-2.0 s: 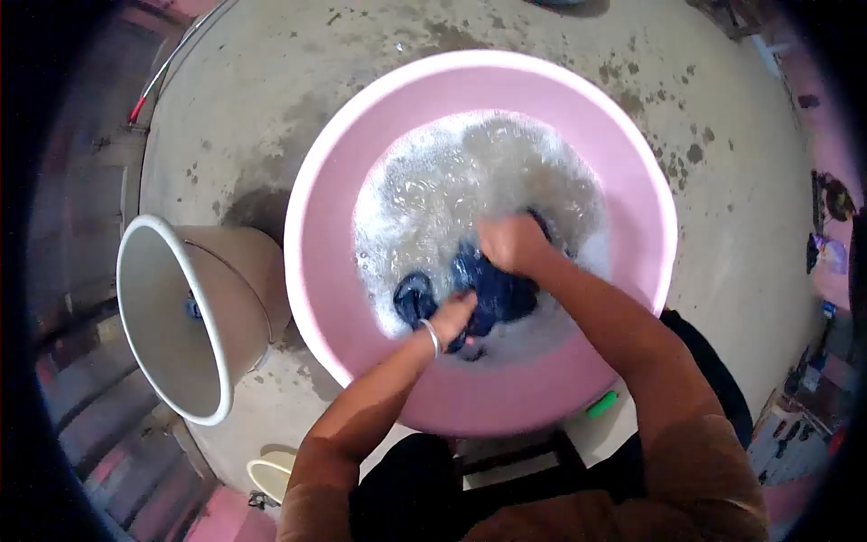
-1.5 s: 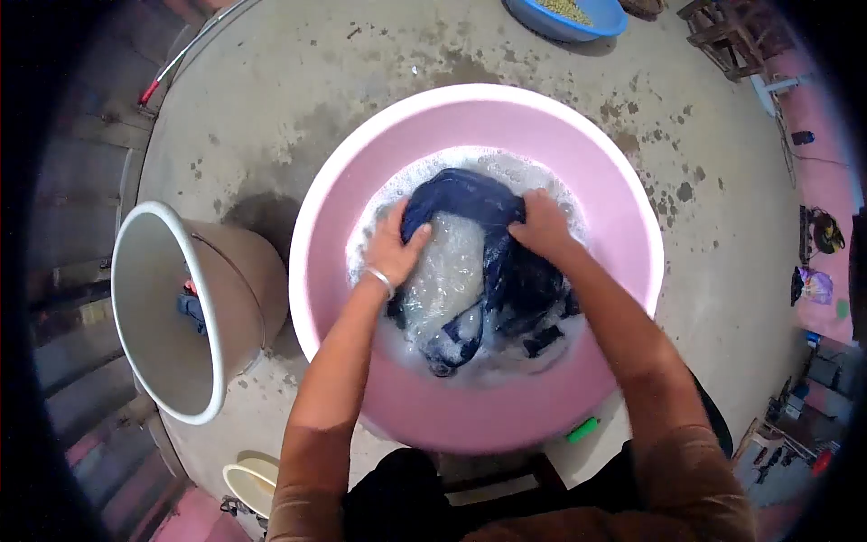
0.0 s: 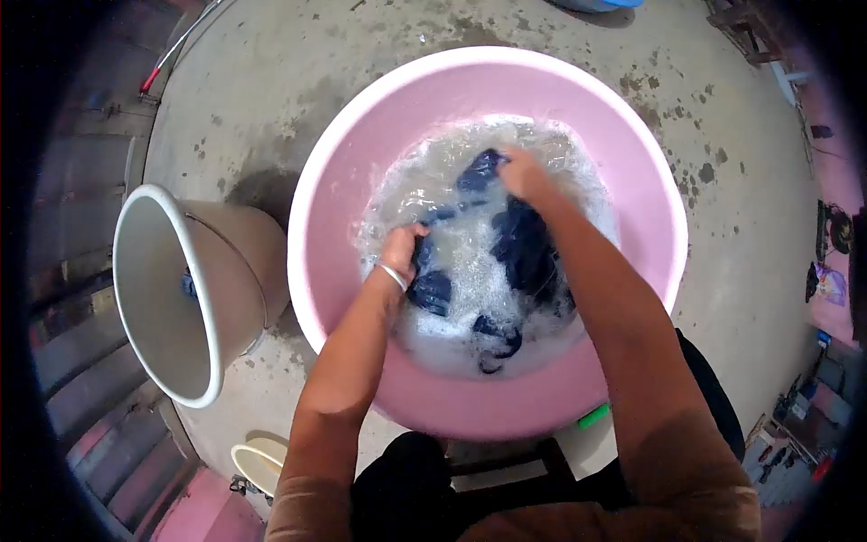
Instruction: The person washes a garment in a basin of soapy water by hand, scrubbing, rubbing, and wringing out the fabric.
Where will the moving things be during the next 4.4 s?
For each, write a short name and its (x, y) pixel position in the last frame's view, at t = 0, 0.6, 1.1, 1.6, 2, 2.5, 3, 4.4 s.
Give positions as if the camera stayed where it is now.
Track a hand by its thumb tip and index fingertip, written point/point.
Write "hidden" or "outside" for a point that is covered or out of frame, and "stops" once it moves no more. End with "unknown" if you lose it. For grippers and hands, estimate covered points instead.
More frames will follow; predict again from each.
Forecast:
dark blue garment: (508, 237) (467, 238) (512, 241) (491, 243) (505, 215) (507, 246) (473, 253) (480, 249)
left hand: (423, 219)/(432, 227) (415, 192)/(427, 191) (428, 246)/(417, 234) (405, 194)/(435, 197) (431, 204)/(408, 189) (429, 192)/(426, 197) (430, 194)/(449, 195) (413, 224)/(416, 223)
right hand: (495, 170)/(493, 162) (468, 156)/(469, 161) (495, 187)/(497, 161) (394, 258)/(409, 252) (512, 152)/(519, 143) (462, 189)/(454, 178) (453, 156)/(461, 161) (470, 203)/(475, 193)

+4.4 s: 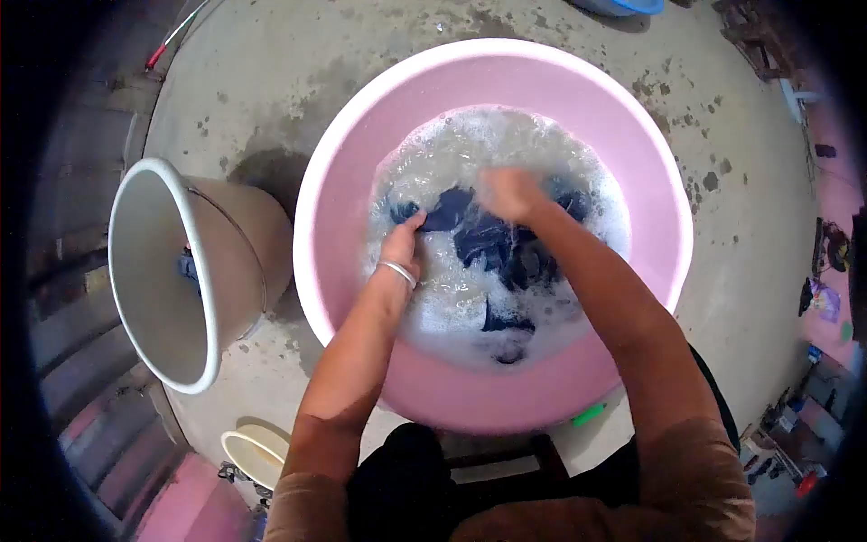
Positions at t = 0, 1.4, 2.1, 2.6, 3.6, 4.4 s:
dark blue garment: (488, 241) (487, 271) (618, 456) (590, 483) (522, 298) (503, 283)
left hand: (421, 212)/(423, 212) (447, 330)/(434, 296) (388, 375)/(376, 338) outside/(449, 520) (487, 350)/(459, 309) (543, 394)/(541, 383)
right hand: (481, 195)/(486, 184) (511, 346)/(508, 342) (806, 434)/(809, 377) (701, 414)/(715, 367) (541, 389)/(541, 387) (569, 331)/(568, 326)

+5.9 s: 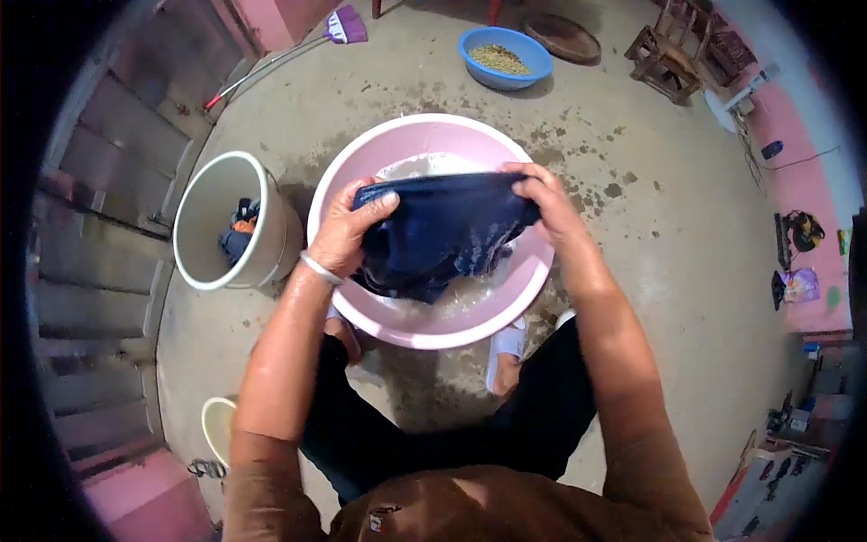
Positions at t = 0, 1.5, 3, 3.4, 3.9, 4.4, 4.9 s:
dark blue garment: (440, 230) (455, 232) (464, 234) (447, 248) (427, 254) (434, 261) (446, 249)
left hand: (395, 195)/(392, 193) (395, 196)/(407, 196) (400, 200)/(420, 203) (437, 265)/(428, 247) (381, 195)/(408, 193) (406, 195)/(421, 202) (431, 235)/(430, 222)
right hand: (516, 183)/(513, 182) (390, 217)/(394, 213) (400, 204)/(404, 210) (441, 185)/(448, 191) (421, 198)/(417, 185) (415, 196)/(420, 199) (440, 197)/(441, 204)

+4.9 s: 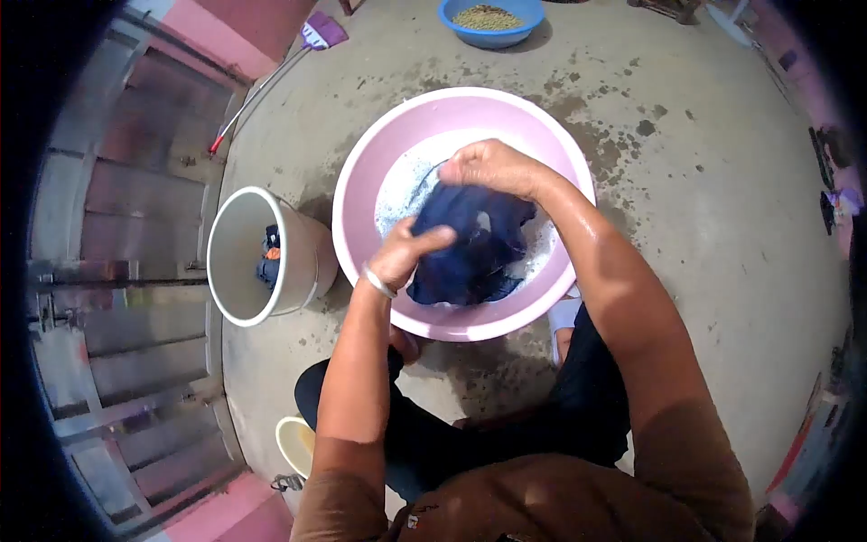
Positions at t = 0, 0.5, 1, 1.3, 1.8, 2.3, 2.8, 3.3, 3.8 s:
dark blue garment: (467, 241) (453, 242) (469, 230) (464, 251) (449, 225) (472, 231) (445, 240) (453, 267) (446, 237)
left hand: (446, 231)/(446, 214) (384, 201)/(407, 191) (406, 200)/(429, 195) (442, 213)/(440, 212) (386, 200)/(405, 192) (399, 194)/(419, 192) (381, 203)/(401, 195) (406, 191)/(430, 191) (394, 181)/(412, 187)
right hand: (444, 187)/(452, 193) (410, 208)/(401, 194) (409, 201)/(412, 198) (438, 162)/(457, 176) (459, 179)/(449, 163) (392, 215)/(398, 214) (447, 203)/(454, 198) (403, 205)/(407, 206) (448, 196)/(453, 206)

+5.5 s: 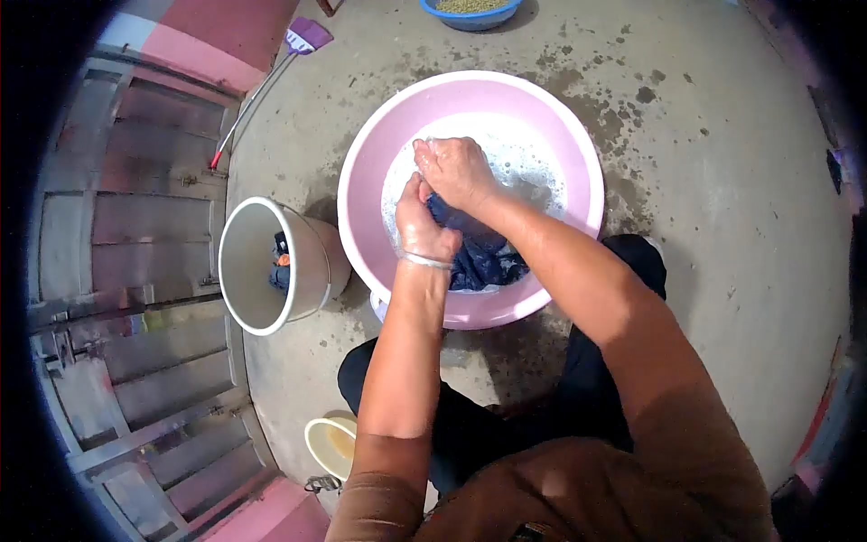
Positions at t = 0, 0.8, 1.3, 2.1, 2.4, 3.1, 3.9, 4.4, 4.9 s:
dark blue garment: (471, 244) (457, 219) (470, 254) (461, 264) (461, 263) (448, 214) (444, 229) (460, 219) (460, 190)
left hand: (441, 188)/(427, 190) (325, 164)/(346, 161) (421, 192)/(431, 177) (383, 183)/(405, 172) (389, 179)/(409, 182) (335, 186)/(351, 187) (371, 179)/(392, 177) (362, 197)/(381, 182) (399, 189)/(381, 193)
right hand: (412, 158)/(425, 173) (454, 196)/(455, 183) (399, 177)/(409, 175) (375, 199)/(389, 198) (388, 189)/(395, 185) (444, 169)/(443, 160) (411, 165)/(431, 175) (360, 216)/(356, 204) (457, 100)/(445, 118)

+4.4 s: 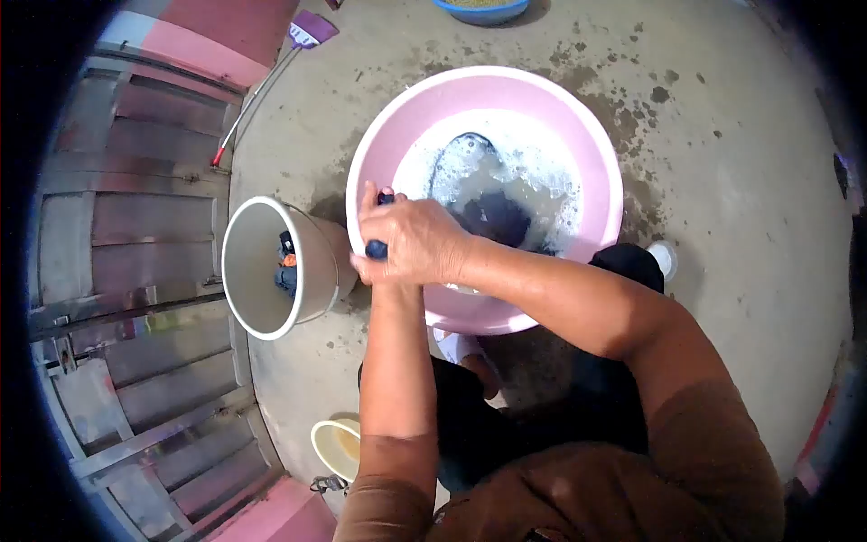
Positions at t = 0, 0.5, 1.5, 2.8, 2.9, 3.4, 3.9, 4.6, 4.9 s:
dark blue garment: (481, 224) (479, 192) (480, 214) (469, 245) (466, 236) (483, 199) (462, 179) (488, 214) (485, 193)
left hand: (375, 198)/(395, 182) (417, 191)/(397, 195) (425, 183)/(446, 178) (414, 193)/(436, 185) (411, 186)/(442, 184) (479, 227)/(458, 228) (384, 182)/(401, 168) (455, 181)/(485, 181) (462, 203)/(468, 190)
right hand: (376, 221)/(370, 208) (477, 96)/(463, 115) (490, 121)/(493, 94) (415, 186)/(425, 186) (427, 182)/(440, 178) (467, 159)/(457, 147) (504, 108)/(474, 87) (456, 132)/(464, 134) (493, 99)/(488, 103)

